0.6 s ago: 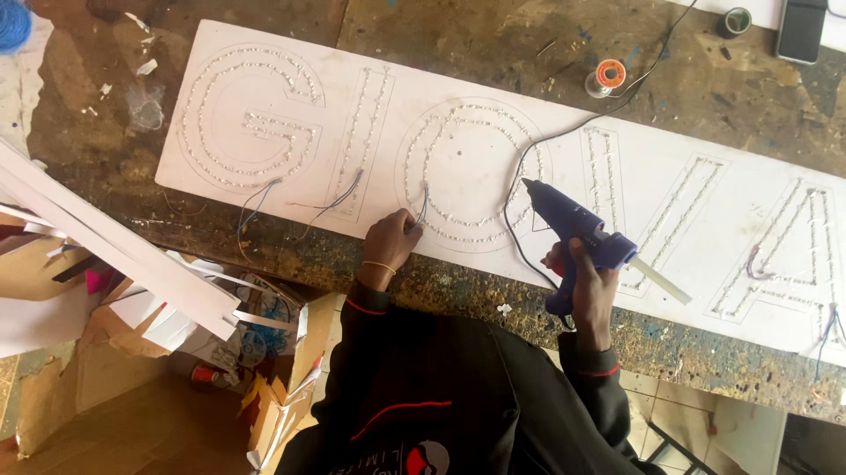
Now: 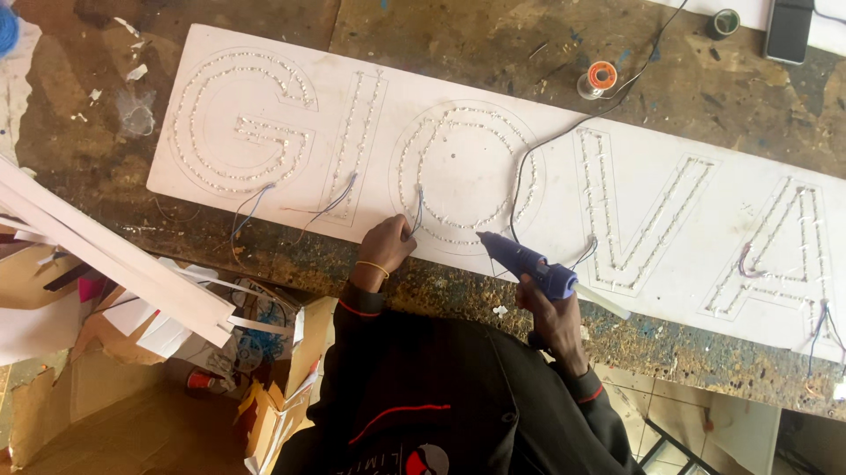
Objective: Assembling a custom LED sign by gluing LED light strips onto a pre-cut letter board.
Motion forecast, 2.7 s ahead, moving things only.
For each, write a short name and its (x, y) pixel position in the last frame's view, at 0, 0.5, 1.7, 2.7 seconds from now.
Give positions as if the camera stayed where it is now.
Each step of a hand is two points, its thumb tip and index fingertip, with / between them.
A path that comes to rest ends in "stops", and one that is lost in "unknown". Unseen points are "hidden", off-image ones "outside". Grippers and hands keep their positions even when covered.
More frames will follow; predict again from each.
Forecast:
blue hot glue gun: (531, 267) (531, 269) (536, 156) (598, 245)
left hand: (415, 241)/(406, 237) (414, 243)/(406, 239) (414, 242)/(408, 238) (456, 241)/(447, 221)
right hand: (525, 277)/(522, 267) (520, 277)/(517, 279) (529, 162)/(518, 186) (600, 253)/(582, 251)

